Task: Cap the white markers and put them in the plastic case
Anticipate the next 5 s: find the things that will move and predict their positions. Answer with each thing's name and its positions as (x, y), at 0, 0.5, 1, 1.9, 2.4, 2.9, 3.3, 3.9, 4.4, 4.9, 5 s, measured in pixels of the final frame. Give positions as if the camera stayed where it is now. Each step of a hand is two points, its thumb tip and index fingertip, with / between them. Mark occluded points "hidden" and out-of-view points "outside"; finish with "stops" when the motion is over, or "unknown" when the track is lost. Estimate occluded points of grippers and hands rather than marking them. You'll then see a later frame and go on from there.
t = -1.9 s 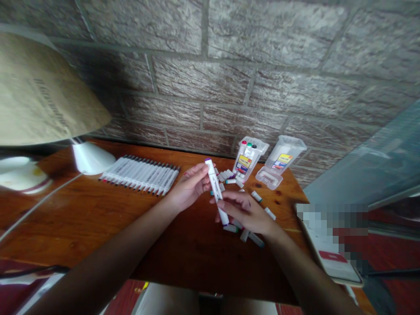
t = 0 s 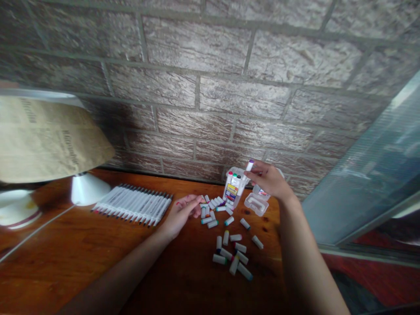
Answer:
white marker with purple caps: (244, 179) (241, 188) stops
left hand: (203, 198)/(204, 203) (202, 198)/(203, 204) (203, 198)/(202, 207) (204, 199)/(202, 209) (202, 199)/(202, 207) (203, 199)/(201, 210) (203, 199)/(201, 210) (204, 199)/(201, 210) (205, 201)/(200, 212) (207, 208)/(204, 212) (209, 210)/(207, 215)
right hand: (244, 172)/(245, 171) (241, 181)/(241, 182) (241, 181)/(236, 180) (241, 183)/(239, 178) (242, 185)/(239, 177) (240, 185)/(237, 178) (240, 185)/(237, 178) (239, 184)/(237, 176) (240, 182)/(241, 172) (223, 185)/(229, 193) (221, 198)/(229, 210)

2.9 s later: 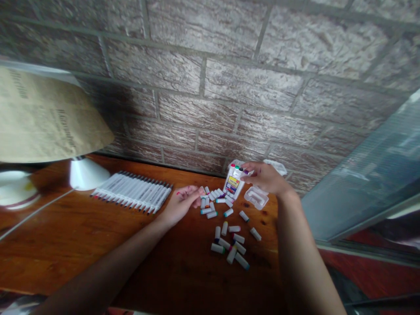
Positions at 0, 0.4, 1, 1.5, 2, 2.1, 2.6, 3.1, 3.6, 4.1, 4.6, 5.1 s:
left hand: (204, 190)/(201, 201) (204, 189)/(201, 200) (205, 190)/(201, 201) (206, 192)/(200, 203) (207, 199)/(204, 203) (209, 202)/(206, 206) (208, 204)/(206, 204) (211, 209)/(209, 210) (213, 212)/(211, 212) (215, 217)/(212, 214) (214, 218)/(213, 215) (215, 225)/(214, 215)
right hand: (242, 178)/(239, 171) (242, 178)/(239, 171) (241, 177)/(239, 169) (242, 175)/(243, 165) (226, 176)/(231, 185) (222, 190)/(229, 202) (222, 200)/(223, 204) (218, 205)/(220, 209) (218, 206)/(220, 209) (217, 207)/(219, 211) stops

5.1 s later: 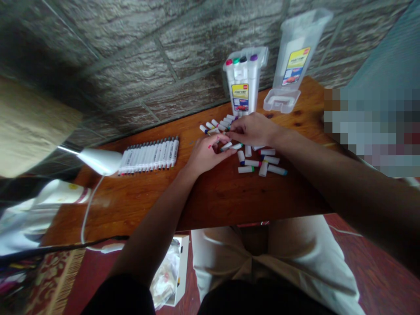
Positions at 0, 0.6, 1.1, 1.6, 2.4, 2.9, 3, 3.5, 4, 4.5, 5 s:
uncapped white marker with yellow-green tip: (176, 152) (176, 152) (176, 152) (183, 149) (193, 144) (201, 144) (203, 139) (210, 140) stops
white marker cap with green end: (236, 146) (228, 142) (228, 142) (228, 142) (228, 142) (228, 142) (228, 142) (228, 142) (226, 141) (226, 140) (224, 129)
left hand: (235, 151)/(230, 143) (227, 145)/(228, 139) (220, 137)/(213, 128) (214, 136)/(203, 131) (204, 144)/(196, 147) (205, 130)/(203, 140) (205, 124)/(207, 135) (210, 129)/(213, 134) (216, 131)/(215, 134) (214, 130)/(214, 133) (214, 126)/(214, 132)
right hand: (228, 135)/(235, 140) (229, 134)/(235, 139) (229, 134)/(234, 138) (228, 135)/(234, 139) (229, 135)/(235, 139) (228, 135)/(234, 139) (228, 135)/(234, 139) (225, 131)/(230, 135) (228, 143)/(229, 142) (228, 141)/(229, 139) (223, 134)/(221, 133)

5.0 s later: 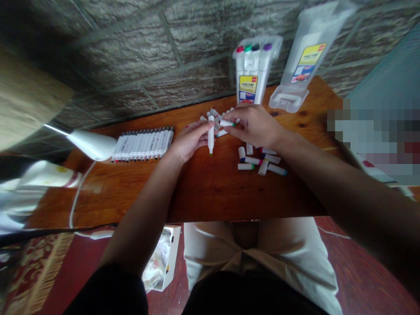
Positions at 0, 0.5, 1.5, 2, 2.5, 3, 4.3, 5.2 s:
white marker cap with green end: (228, 123) (229, 116) (232, 113) (233, 113) (229, 128) (233, 129) hidden hidden
left hand: (217, 119)/(216, 126) (222, 123)/(222, 131) (219, 116)/(225, 127) (216, 115)/(223, 127) (209, 110)/(216, 124) (209, 115)/(214, 123) (217, 120)/(218, 122) (214, 118)/(216, 123)
right hand: (226, 128)/(224, 127) (228, 121)/(225, 117) (228, 117)/(225, 113) (229, 117)/(230, 114) (234, 133)/(231, 130) (239, 132)/(232, 131) (228, 138)/(226, 139) (226, 141)/(227, 140)

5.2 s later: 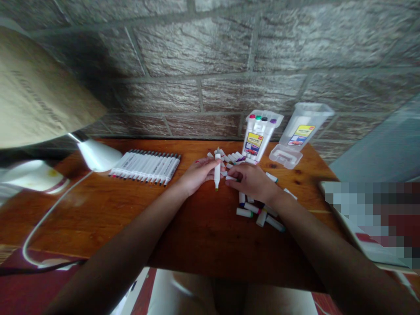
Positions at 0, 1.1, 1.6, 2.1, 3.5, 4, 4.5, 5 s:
uncapped white marker with yellow-green tip: (217, 170) (219, 167) (221, 166) (225, 173) (221, 169) (220, 168) (212, 165) (210, 165)
left hand: (222, 160)/(222, 164) (223, 161)/(223, 160) (225, 164)/(224, 160) (226, 172)/(230, 167) (223, 163)/(221, 161) (222, 162)/(220, 161) (219, 156)/(215, 164) (217, 149)/(211, 162)

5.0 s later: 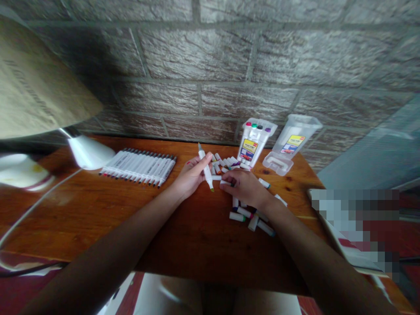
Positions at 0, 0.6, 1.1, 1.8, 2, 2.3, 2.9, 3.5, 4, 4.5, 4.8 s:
uncapped white marker with yellow-green tip: (206, 168) (208, 168) (206, 165) (211, 174) (213, 175) (240, 155) (246, 163) (241, 166) stops
left hand: (214, 153)/(207, 166) (215, 156)/(210, 165) (213, 152)/(208, 162) (220, 162)/(218, 171) (222, 163)/(221, 172) (219, 163)/(215, 169) (225, 188)/(224, 186) stops
right hand: (223, 185)/(223, 184) (223, 184)/(223, 183) (242, 158)/(241, 160) (218, 180)/(218, 177) (217, 186)/(219, 177) (236, 161)/(233, 158) (227, 165)/(231, 173) (225, 170)/(230, 177) (228, 168)/(234, 177) (224, 173)/(228, 180) (224, 174)/(228, 180)

